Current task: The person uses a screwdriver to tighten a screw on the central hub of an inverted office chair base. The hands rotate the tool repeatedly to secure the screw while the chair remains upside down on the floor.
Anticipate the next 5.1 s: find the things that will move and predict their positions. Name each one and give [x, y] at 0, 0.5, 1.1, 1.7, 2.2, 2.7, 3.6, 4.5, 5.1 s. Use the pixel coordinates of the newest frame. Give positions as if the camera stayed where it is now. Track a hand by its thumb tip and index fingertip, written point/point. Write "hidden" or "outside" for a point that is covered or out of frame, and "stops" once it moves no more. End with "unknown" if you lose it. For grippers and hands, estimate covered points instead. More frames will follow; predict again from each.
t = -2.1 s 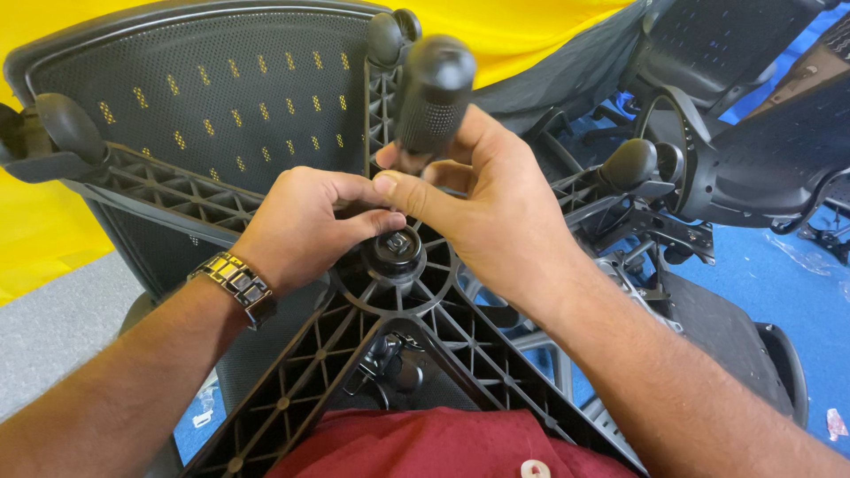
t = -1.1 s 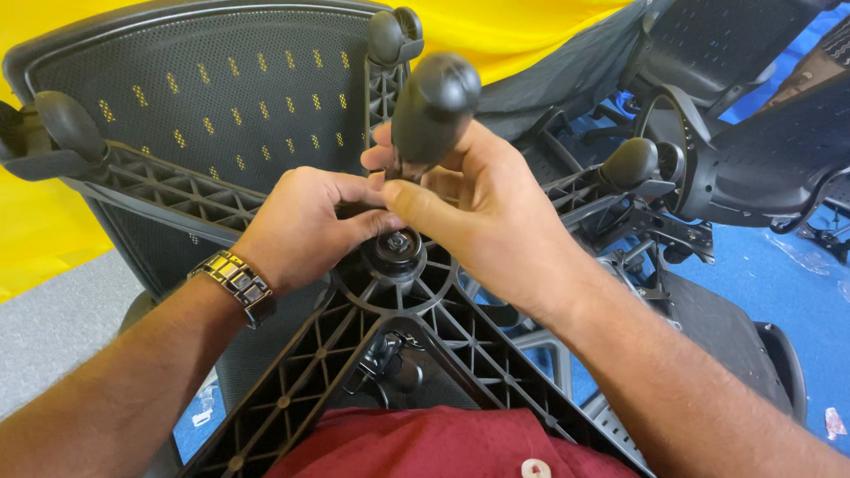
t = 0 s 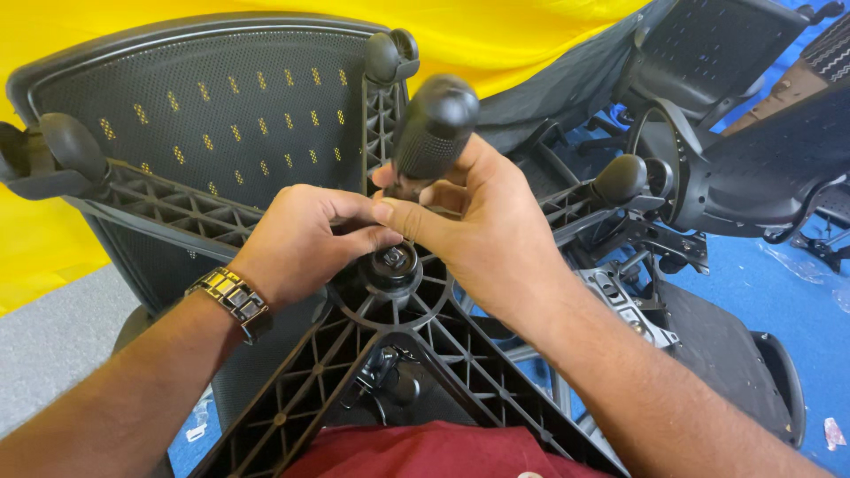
black-handled screwdriver: [426, 149] [429, 144] [414, 133] [421, 149] [419, 146] [425, 143] [409, 136] [418, 119] [410, 121]
right hand: [382, 211]/[387, 164] [392, 201]/[387, 166] [393, 203]/[379, 165] [388, 209]/[384, 163] [392, 206]/[370, 155] [405, 215]/[376, 177] [390, 201]/[370, 151] [388, 190]/[384, 154] [391, 189]/[385, 153]

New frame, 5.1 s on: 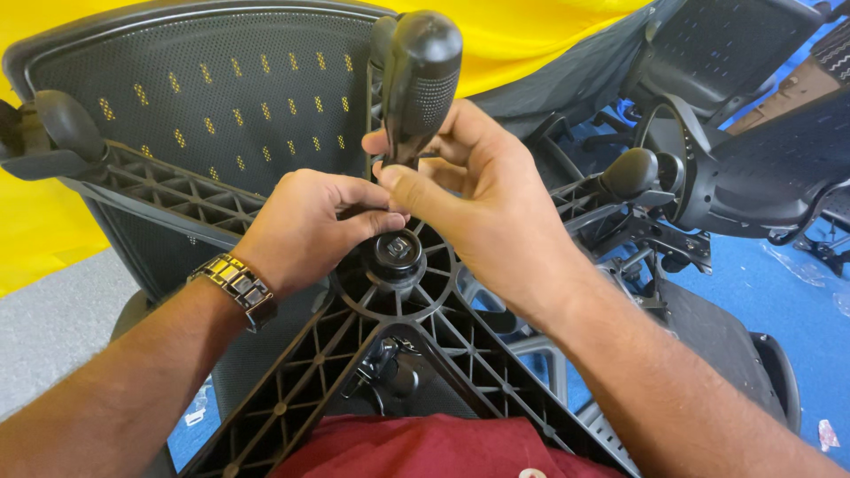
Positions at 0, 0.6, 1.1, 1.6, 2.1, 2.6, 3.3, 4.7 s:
right hand: [395, 176]/[390, 139] [398, 170]/[382, 132] [391, 172]/[393, 130] [384, 179]/[380, 136] [395, 174]/[380, 126] [406, 183]/[391, 143] [391, 182]/[387, 136] [378, 189]/[381, 149]

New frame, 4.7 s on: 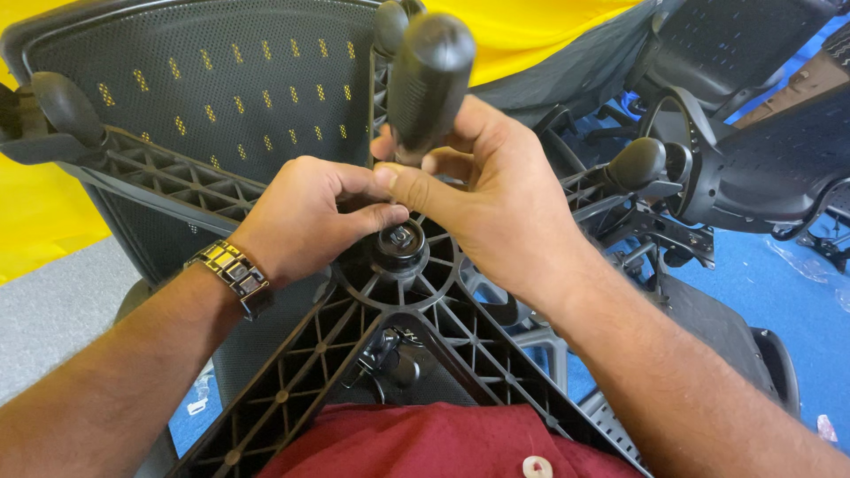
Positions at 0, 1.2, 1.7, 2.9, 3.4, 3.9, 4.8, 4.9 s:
black-handled screwdriver: [424, 106] [430, 105] [431, 122] [427, 96] [422, 95] [405, 92] [450, 76] [446, 74]
left hand: [398, 216]/[400, 197] [398, 221]/[405, 203] [398, 223]/[401, 200] [398, 209]/[411, 195] [399, 213]/[408, 197] [399, 214]/[403, 202] [388, 203]/[393, 189] [378, 199]/[383, 184]
right hand: [379, 182]/[382, 140] [388, 181]/[384, 140] [382, 191]/[396, 141] [416, 174]/[392, 126] [406, 175]/[394, 133] [394, 170]/[386, 130] [412, 131]/[411, 80] [414, 121]/[415, 78]

